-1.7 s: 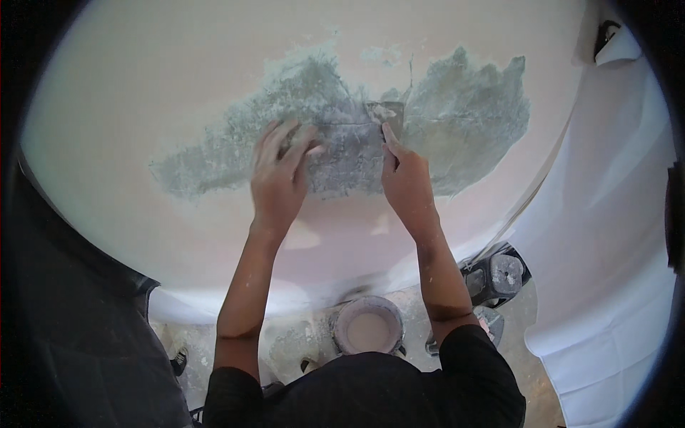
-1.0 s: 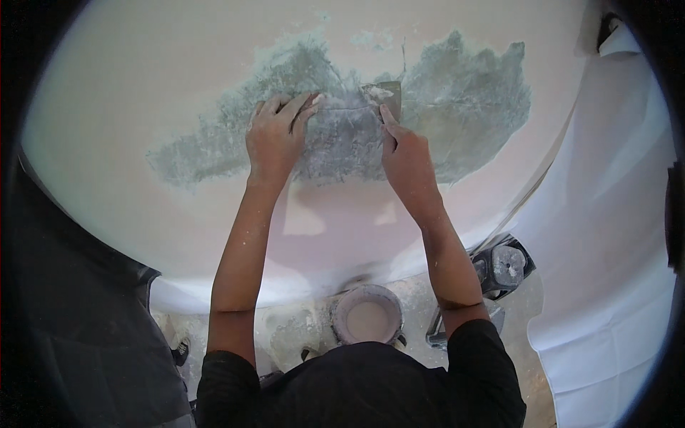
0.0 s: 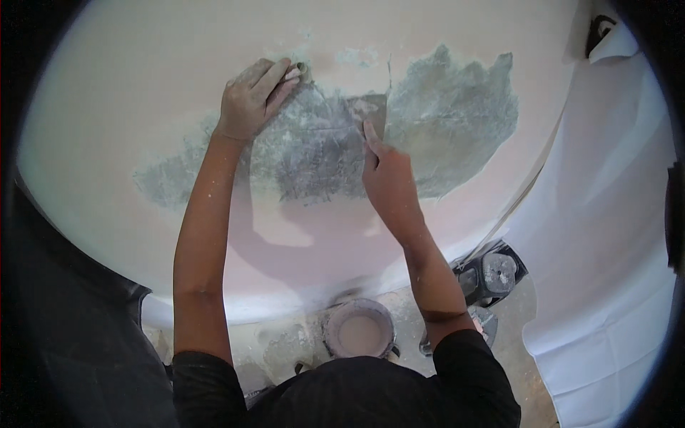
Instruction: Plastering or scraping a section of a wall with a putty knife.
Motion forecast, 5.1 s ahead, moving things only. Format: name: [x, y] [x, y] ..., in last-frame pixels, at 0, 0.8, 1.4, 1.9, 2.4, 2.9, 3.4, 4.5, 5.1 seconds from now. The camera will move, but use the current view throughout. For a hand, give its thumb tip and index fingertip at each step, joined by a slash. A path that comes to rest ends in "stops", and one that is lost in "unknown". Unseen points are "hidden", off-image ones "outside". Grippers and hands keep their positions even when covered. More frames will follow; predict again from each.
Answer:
putty knife with orange handle: [369, 120] [368, 122] [368, 109] [352, 149] [353, 139] [351, 140] [354, 121] [344, 290] [357, 318]
putty knife with dark red handle: [291, 74] [279, 69] [280, 75] [279, 72] [279, 67] [278, 65] [277, 64] [306, 308] [333, 302]
left hand: [294, 82]/[290, 61] [279, 74]/[274, 55] [285, 80]/[281, 60] [289, 75]/[282, 58] [289, 72]/[282, 52] [288, 71]/[279, 52] [285, 70]/[276, 52] [309, 320]/[320, 301] [334, 309]/[334, 293]
right hand: [372, 151]/[370, 126] [370, 152]/[366, 125] [370, 139]/[371, 118] [347, 177]/[351, 149] [353, 171]/[353, 141] [350, 173]/[350, 143] [350, 156]/[352, 126] [359, 314]/[362, 284] [365, 334]/[366, 305]

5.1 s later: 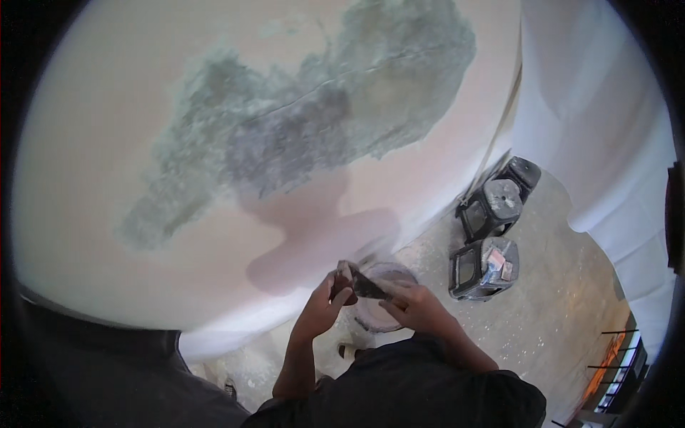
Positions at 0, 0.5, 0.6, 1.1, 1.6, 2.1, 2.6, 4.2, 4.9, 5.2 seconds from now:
putty knife with orange handle: [372, 290] [437, 251] [439, 250] [478, 271] [378, 347] [356, 369] [272, 388] [284, 219] stops
putty knife with dark red handle: [344, 281] [414, 252] [416, 252] [389, 296] [357, 370] [339, 385] [246, 367] [228, 269] [224, 261] [225, 262]
left hand: [347, 288]/[342, 271] [416, 254]/[413, 252] [420, 253]/[417, 251] [383, 296]/[388, 295] [335, 377]/[355, 358] [319, 381]/[331, 368] [245, 370]/[253, 365] [229, 266]/[232, 270] [225, 258]/[225, 262] [228, 261]/[227, 265]
right hand: [385, 304]/[377, 275] [446, 263]/[438, 256] [452, 264]/[447, 264] [475, 304]/[475, 299] [400, 360]/[409, 347] [369, 365]/[389, 366] [278, 392]/[285, 392] [277, 210]/[279, 222] stops

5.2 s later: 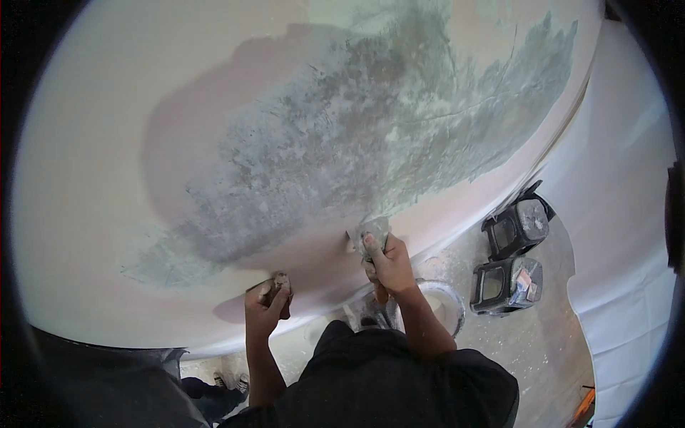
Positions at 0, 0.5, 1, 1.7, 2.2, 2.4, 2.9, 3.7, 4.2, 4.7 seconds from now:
left hand: [284, 290]/[282, 295] [283, 286]/[282, 292] [288, 288]/[288, 286] [288, 287]/[290, 286] [290, 285]/[291, 280] [289, 283]/[289, 286] [284, 284]/[284, 292] [288, 280]/[290, 272] stops

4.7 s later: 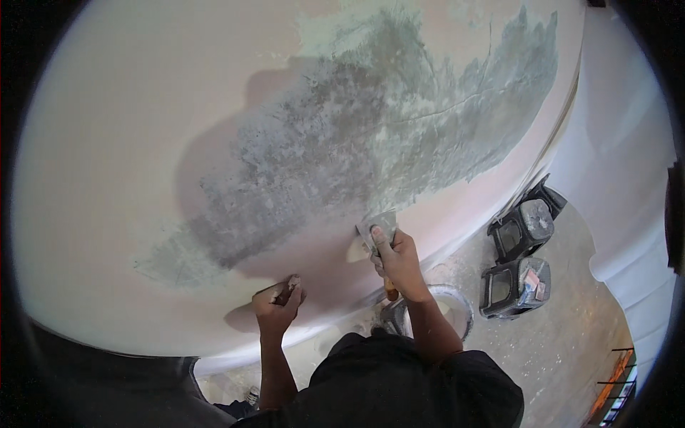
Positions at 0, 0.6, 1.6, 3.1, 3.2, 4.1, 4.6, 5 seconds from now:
putty knife with dark red handle: [287, 292] [286, 291] [288, 293] [289, 291] [286, 291] [291, 288] [281, 297] [276, 307]
left hand: [298, 287]/[297, 280] [298, 286]/[295, 280] [297, 289]/[294, 283] [298, 290]/[297, 283] [298, 290]/[296, 281] [303, 286]/[302, 280] [292, 293]/[291, 303] [282, 300]/[282, 312]

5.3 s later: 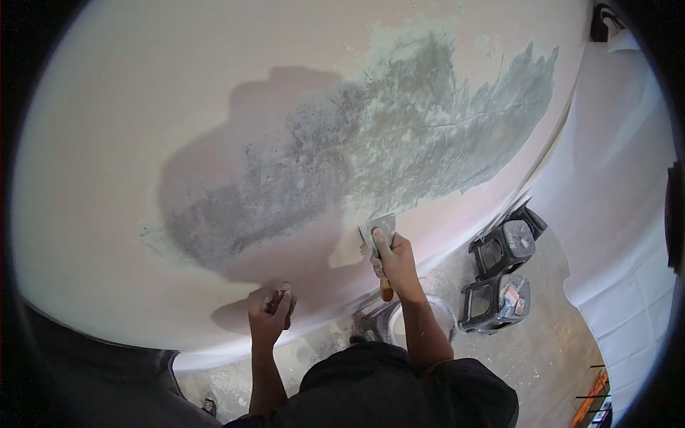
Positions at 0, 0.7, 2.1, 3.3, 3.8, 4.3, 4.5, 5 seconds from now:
putty knife with dark red handle: [279, 301] [265, 298] [266, 297] [302, 277] [292, 271] [285, 274] stops
left hand: [287, 296]/[284, 300] [271, 293]/[269, 304] [275, 291]/[275, 304] [314, 282]/[310, 278] [302, 282]/[297, 260] [294, 280]/[292, 276] [293, 277]/[291, 278] [292, 276]/[289, 282]

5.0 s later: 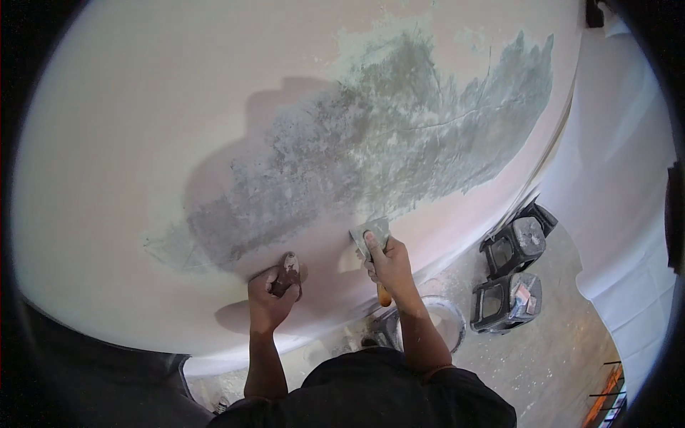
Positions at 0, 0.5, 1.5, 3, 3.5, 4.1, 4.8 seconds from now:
putty knife with orange handle: [374, 245] [374, 242] [370, 241] [366, 236] [359, 234] [379, 249] [381, 239]
putty knife with dark red handle: [286, 276] [284, 278] [286, 279] [290, 272] [292, 273] [328, 280] [373, 272]
left hand: [292, 281]/[289, 287] [293, 284]/[290, 287] [291, 286]/[288, 284] [293, 281]/[289, 284] [299, 280]/[296, 282] [335, 286]/[335, 279] [393, 281]/[386, 266]
right hand: [368, 236]/[366, 251] [367, 233]/[367, 249] [366, 229]/[360, 244] [361, 223]/[362, 241] [356, 215]/[356, 232] [374, 243]/[369, 255] [371, 224]/[371, 238]

